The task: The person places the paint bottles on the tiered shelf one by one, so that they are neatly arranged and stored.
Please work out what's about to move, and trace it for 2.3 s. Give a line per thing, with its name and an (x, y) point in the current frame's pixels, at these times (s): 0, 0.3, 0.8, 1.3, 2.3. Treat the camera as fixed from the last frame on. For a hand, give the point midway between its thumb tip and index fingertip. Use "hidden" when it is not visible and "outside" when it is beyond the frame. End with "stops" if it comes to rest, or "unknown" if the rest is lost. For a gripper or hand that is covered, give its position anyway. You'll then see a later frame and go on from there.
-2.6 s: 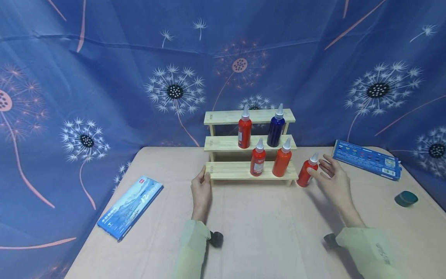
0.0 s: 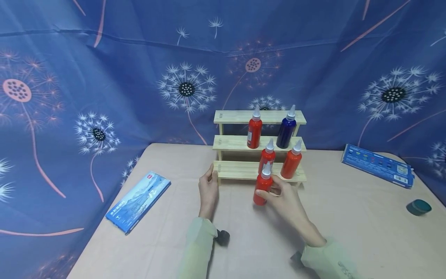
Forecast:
red paint bottle with white cap: (263, 187) (256, 184) (247, 170) (241, 160) (237, 158)
right hand: (265, 185) (257, 181) (247, 168) (242, 155) (238, 155)

